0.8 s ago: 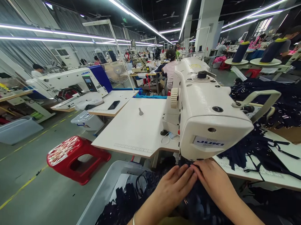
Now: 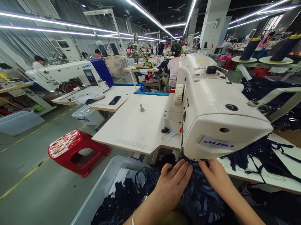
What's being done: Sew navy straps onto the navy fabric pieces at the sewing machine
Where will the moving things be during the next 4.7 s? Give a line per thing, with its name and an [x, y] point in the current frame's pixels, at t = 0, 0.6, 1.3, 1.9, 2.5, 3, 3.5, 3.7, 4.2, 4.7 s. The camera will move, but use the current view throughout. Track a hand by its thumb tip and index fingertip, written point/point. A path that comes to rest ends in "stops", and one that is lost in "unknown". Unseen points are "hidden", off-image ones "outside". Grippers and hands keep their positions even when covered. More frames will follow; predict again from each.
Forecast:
navy patterned fabric piece: [198, 194] [198, 183] [203, 184] [195, 182] [206, 186] [199, 186] [201, 200] [203, 200] [201, 197] [202, 193]
navy strap: hidden hidden hidden [260, 144] [222, 159] [226, 159] [208, 169] [222, 164] [207, 162] [203, 162]
left hand: [184, 181]/[192, 168] [180, 175]/[193, 164] [183, 176]/[198, 167] [186, 191]/[195, 169] [226, 204]/[199, 166] [196, 176]/[195, 179] [197, 181]/[199, 179] [201, 181]/[197, 165] [192, 183]/[197, 178] [193, 187]/[201, 179]
right hand: [199, 158]/[200, 162] [206, 155]/[204, 158] [243, 144]/[245, 144] [256, 137]/[259, 134] [231, 171]/[219, 160] [236, 159]/[230, 157] [201, 176]/[197, 172] [211, 165]/[211, 168] [198, 162]/[203, 168] [198, 161]/[200, 165]

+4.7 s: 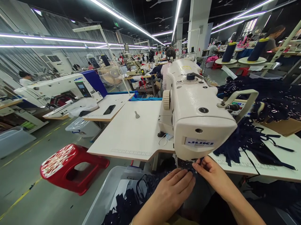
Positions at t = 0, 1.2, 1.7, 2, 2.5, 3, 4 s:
navy patterned fabric piece: [198, 194] [199, 187] [202, 181] [203, 182] [203, 182] [198, 176] [203, 182]
left hand: [189, 189]/[196, 180] [195, 189]/[199, 174] [197, 181]/[194, 167] [197, 180]/[195, 166] [198, 179]/[193, 166] [199, 181]/[192, 166] [200, 178]/[194, 165]
right hand: [193, 162]/[196, 165] [197, 159]/[196, 165] [192, 153]/[189, 154] stops

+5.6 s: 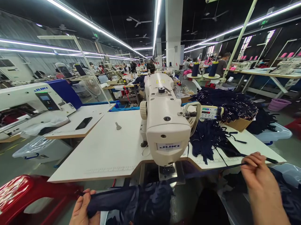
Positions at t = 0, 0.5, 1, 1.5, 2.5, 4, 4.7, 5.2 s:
navy patterned fabric piece: [143, 201] [179, 219] [179, 223] [179, 224] [179, 216] [179, 221] [171, 195] [178, 193]
navy strap: [230, 167] [186, 185] [177, 191] [177, 195] [182, 186] [187, 184] [172, 173] [174, 172]
left hand: [91, 190]/[89, 192] [176, 195]/[180, 193] [169, 190]/[173, 190] [171, 199]/[179, 196] [179, 198]/[175, 197] [178, 198]/[173, 198] [161, 187]/[160, 180] [169, 194]/[176, 184]
right hand: [252, 151]/[256, 155] [187, 188]/[184, 185] [179, 194]/[177, 198] [180, 197]/[178, 204] [187, 184]/[184, 180] [181, 192]/[180, 189] [172, 173]/[174, 168] [175, 165]/[176, 170]

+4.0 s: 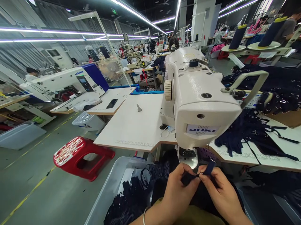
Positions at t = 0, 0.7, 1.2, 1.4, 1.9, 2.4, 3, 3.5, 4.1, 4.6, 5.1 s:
navy patterned fabric piece: [198, 197] [190, 174] [198, 174] [198, 173] [200, 169] [200, 167] [196, 163] [200, 170] [168, 179] [200, 185] [199, 191]
navy strap: [208, 169] [192, 156] [194, 155] [194, 155] hidden hidden hidden hidden hidden hidden hidden
left hand: [198, 179]/[192, 178] [180, 166]/[180, 159] [188, 173]/[195, 166] [192, 171]/[195, 162] [194, 168]/[192, 154] [194, 167]/[192, 154] [194, 168]/[190, 154] [195, 167]/[193, 154] [145, 169]/[145, 176] [184, 186]/[186, 171] [193, 192]/[188, 192]
right hand: [201, 174]/[200, 171] [191, 156]/[194, 152] [196, 149]/[196, 154] [195, 147]/[195, 151] [193, 143]/[189, 143] [192, 143]/[189, 145] [193, 144]/[188, 143] [203, 157]/[203, 159] [178, 186]/[173, 182] [201, 162]/[200, 172] [197, 169]/[195, 172]

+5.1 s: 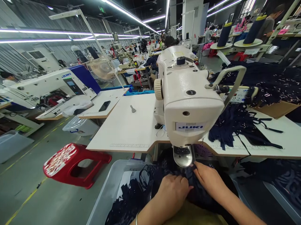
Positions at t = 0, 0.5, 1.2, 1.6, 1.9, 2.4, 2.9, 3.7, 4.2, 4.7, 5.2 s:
navy patterned fabric piece: [195, 187] [195, 185] [190, 176] [194, 175] [194, 173] [195, 172] [194, 172] [194, 166] [194, 170] stops
left hand: [189, 189]/[185, 190] [191, 191]/[186, 180] [179, 167]/[190, 160] [181, 165]/[186, 155] [181, 163]/[185, 152] [181, 162]/[184, 151] [180, 161]/[183, 151] [196, 174]/[188, 153] [184, 167]/[188, 155] [183, 163]/[186, 152] [183, 164]/[186, 152]
right hand: [192, 166]/[191, 169] [192, 167]/[188, 168] [186, 152]/[188, 153] [188, 145]/[191, 149] [187, 143]/[187, 147] [189, 143]/[185, 143] [188, 144]/[184, 141] [189, 143]/[188, 149] [189, 145]/[190, 146] [188, 144]/[190, 147] [188, 145]/[187, 147]

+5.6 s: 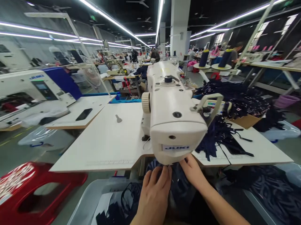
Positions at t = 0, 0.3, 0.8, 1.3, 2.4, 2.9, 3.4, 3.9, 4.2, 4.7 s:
navy patterned fabric piece: [178, 182] [181, 184] [191, 197] [173, 198] [172, 207] [170, 210] [172, 207] [174, 204] [176, 202] [182, 194]
navy strap: hidden hidden hidden [208, 147] [190, 158] [180, 163] [179, 164] [178, 165] [176, 166] hidden
left hand: [163, 179]/[171, 168] [166, 183]/[174, 168] [189, 206]/[180, 176] [169, 175]/[172, 174] [171, 185]/[176, 178] [174, 188]/[180, 180] [175, 188]/[180, 179] [175, 185]/[179, 177] [175, 186]/[180, 177] [179, 185]/[178, 172]
right hand: [178, 154]/[175, 155] [178, 167]/[177, 172] [198, 177]/[192, 176] [208, 142]/[209, 141] [185, 164]/[185, 164] [176, 162]/[175, 157] [177, 161]/[176, 161] [177, 162]/[177, 161] [176, 162]/[179, 166] [176, 157]/[174, 156]

